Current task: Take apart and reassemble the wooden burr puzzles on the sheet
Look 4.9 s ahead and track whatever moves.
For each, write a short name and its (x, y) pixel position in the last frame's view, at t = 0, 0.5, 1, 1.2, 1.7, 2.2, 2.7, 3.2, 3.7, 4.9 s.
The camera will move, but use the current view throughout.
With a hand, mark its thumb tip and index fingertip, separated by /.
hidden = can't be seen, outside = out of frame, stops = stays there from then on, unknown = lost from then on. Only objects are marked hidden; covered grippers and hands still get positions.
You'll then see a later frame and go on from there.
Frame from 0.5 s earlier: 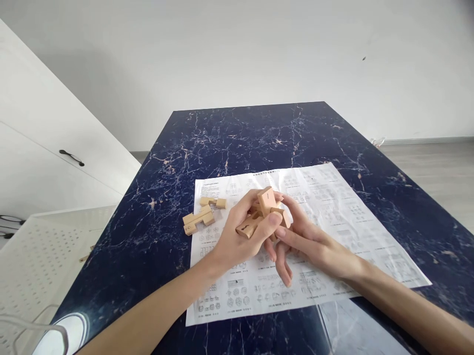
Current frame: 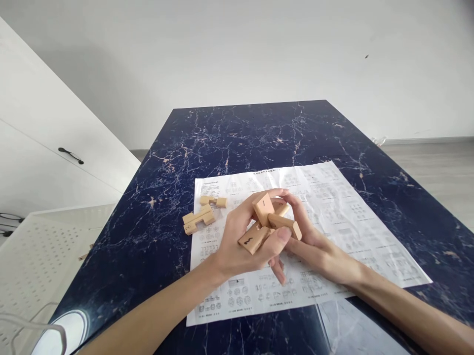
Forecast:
flat-plank wooden cross puzzle: (270, 223) (269, 219) (275, 227) (276, 224) (265, 235) (266, 233) (292, 190) (331, 171) stops
flat slotted wooden plank marked 1: (264, 209) (262, 203) (273, 209) (277, 206) (260, 222) (260, 220) (291, 183) (332, 164) stops
pale notched wooden block marked 1: (196, 214) (196, 214) (196, 214) (196, 214) (196, 214) (196, 214) (196, 214) (196, 214) (196, 214) (212, 218)
pale notched wooden block marked 2: (199, 223) (199, 223) (199, 223) (199, 223) (199, 223) (199, 223) (199, 223) (199, 223) (199, 223) (213, 228)
left hand: (291, 229)/(286, 191) (296, 235)/(284, 204) (302, 262)/(287, 204) (241, 199)/(287, 200) (249, 185)/(273, 214) (251, 183)/(267, 207) (248, 184)/(266, 189) (257, 191)/(268, 198) (278, 211)/(282, 221) (229, 240)/(215, 204)
right hand: (275, 233)/(268, 191) (276, 228)/(267, 192) (272, 242)/(263, 212) (273, 234)/(268, 206) (270, 247)/(266, 213) (269, 245)/(264, 208) (287, 200)/(293, 186) (327, 178)/(336, 169) (303, 197)/(302, 192) (285, 214)/(279, 216)

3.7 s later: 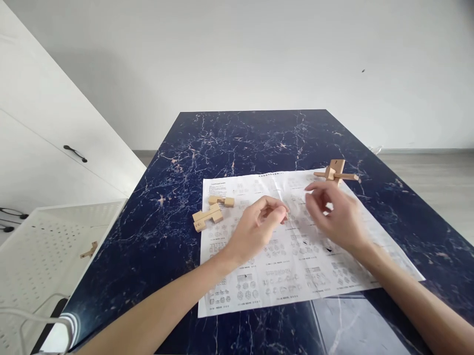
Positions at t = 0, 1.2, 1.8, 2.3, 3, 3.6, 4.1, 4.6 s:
pale notched wooden block marked 3: (221, 201) (225, 203) (259, 204) (277, 208) (277, 212) (294, 194) (304, 199) (301, 208)
pale notched wooden block marked 1: (206, 212) (221, 215) (261, 212) (269, 215) (262, 215) (251, 199) (272, 209) (272, 214)
pale notched wooden block marked 2: (208, 221) (225, 227) (271, 221) (282, 225) (277, 209) stops
left hand: (286, 209)/(290, 218) (237, 236)/(224, 202) (281, 219)/(252, 204) (263, 237)/(265, 206) (253, 230)/(260, 213) (254, 211)/(250, 203) (273, 225)/(271, 213) (263, 205)/(268, 210)
right hand: (308, 198)/(307, 194) (290, 214)/(283, 216) (289, 212)/(284, 211) (284, 226)/(277, 212) (279, 227)/(277, 220) (299, 200)/(297, 210) (309, 207)/(296, 210) (310, 217)/(288, 218)

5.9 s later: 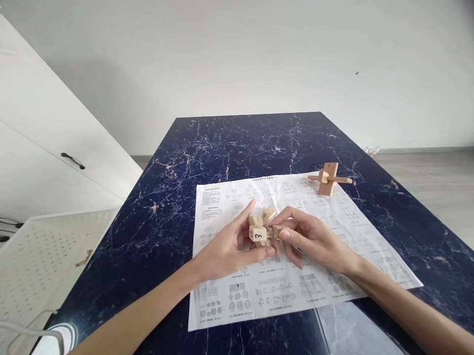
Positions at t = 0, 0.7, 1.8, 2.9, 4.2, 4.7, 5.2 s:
pale notched wooden block marked 3: (261, 235) (261, 243) (263, 230) (261, 234) (263, 236) (252, 214) (243, 205)
pale notched wooden block marked 1: (258, 223) (266, 250) (271, 245) (270, 241) (271, 245) (255, 219) (246, 211)
left hand: (274, 252)/(255, 197) (273, 271)/(281, 211) (271, 230)/(275, 217) (284, 266)/(273, 234) (283, 269)/(274, 222) (268, 229)/(263, 216) (262, 221)/(254, 202)
right hand: (278, 232)/(273, 231) (275, 237)/(274, 232) (273, 225)/(276, 236) (271, 223)/(277, 244) (271, 223)/(278, 242) (274, 221)/(273, 211) (272, 222)/(272, 218)

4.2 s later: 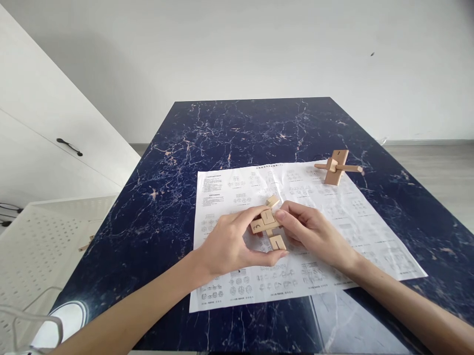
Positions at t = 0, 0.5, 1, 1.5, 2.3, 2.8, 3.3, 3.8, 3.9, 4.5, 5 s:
pale notched wooden block marked 3: (264, 224) (254, 201) (244, 192) (254, 199) (259, 207) (259, 212) (261, 216) (259, 219) (261, 216) (268, 229) (267, 236)
pale notched wooden block marked 1: (273, 233) (257, 206) (247, 198) (258, 207) (265, 216) (266, 221) (268, 226) (271, 232) (271, 230) (275, 248) (269, 228)
pale notched wooden block marked 2: (273, 202) (273, 202) (272, 207) (279, 199) (276, 211) (274, 214) (275, 221) (270, 221) (268, 218) (273, 237) (272, 247)
left hand: (285, 257)/(277, 210) (271, 216)/(266, 204) (265, 209)/(256, 189) (274, 222)/(263, 192) (281, 232)/(270, 200) (284, 238)/(274, 205) (284, 247)/(277, 209) (286, 251)/(276, 217) (284, 248)/(276, 215) (289, 274)/(284, 217) (284, 260)/(278, 216)
right hand: (274, 211)/(279, 230) (277, 209)/(275, 199) (274, 210)/(274, 206) (274, 215)/(274, 198) (280, 220)/(265, 199) (281, 222)/(262, 201) (282, 226)/(257, 213) (283, 231)/(257, 206) (282, 227)/(261, 199) (284, 233)/(281, 232) (280, 232)/(288, 246)

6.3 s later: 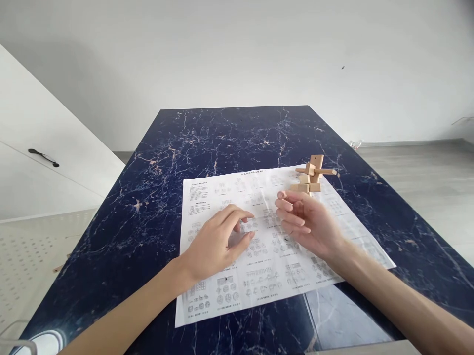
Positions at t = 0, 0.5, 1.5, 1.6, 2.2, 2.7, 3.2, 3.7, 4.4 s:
flat-plank wooden cross puzzle: (315, 171) (315, 171) (315, 171) (315, 171) (315, 171) (315, 171) (315, 171) (313, 172) (328, 153)
flat slotted wooden plank marked 1: (315, 165) (315, 165) (315, 165) (315, 165) (315, 165) (315, 165) (315, 165) (314, 165) (326, 155)
left hand: (255, 235)/(257, 221) (254, 244)/(246, 252) (244, 239)/(242, 246) (244, 239)/(245, 242) (242, 232)/(246, 232) stops
right hand: (284, 193)/(287, 201) (254, 229)/(257, 235) (250, 229)/(257, 244) (249, 231)/(256, 245) (248, 231)/(255, 243) (252, 220)/(258, 232) (317, 174)/(311, 183) (322, 166)/(320, 171) (348, 153)/(330, 165)

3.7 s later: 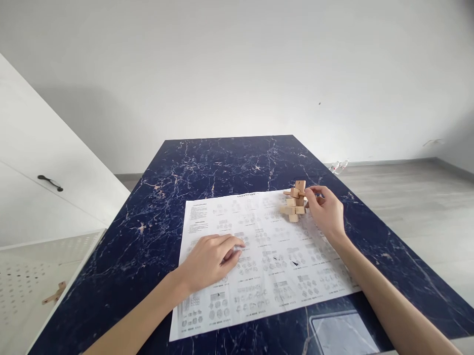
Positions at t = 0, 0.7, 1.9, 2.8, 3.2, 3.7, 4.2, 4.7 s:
flat-plank wooden cross puzzle: (299, 194) (306, 181) (239, 252) (239, 246) (239, 252) (239, 250) (247, 250) (241, 245)
flat slotted wooden plank marked 1: (300, 188) (305, 182) (242, 251) (240, 250) (238, 255) (239, 256) (233, 250) (202, 218)
left hand: (240, 252)/(246, 249) (241, 252)/(246, 249) (247, 265)/(244, 230) (251, 273)/(243, 222) (250, 292)/(246, 226) (250, 293)/(247, 230) (247, 286)/(242, 225) (215, 225)/(198, 209)
right hand: (306, 190)/(305, 193) (320, 181)/(310, 190) (253, 240)/(246, 237) (255, 246)/(249, 245) (250, 255)/(248, 256) (249, 255)/(256, 260) (251, 255)/(259, 262) (252, 246)/(259, 255)

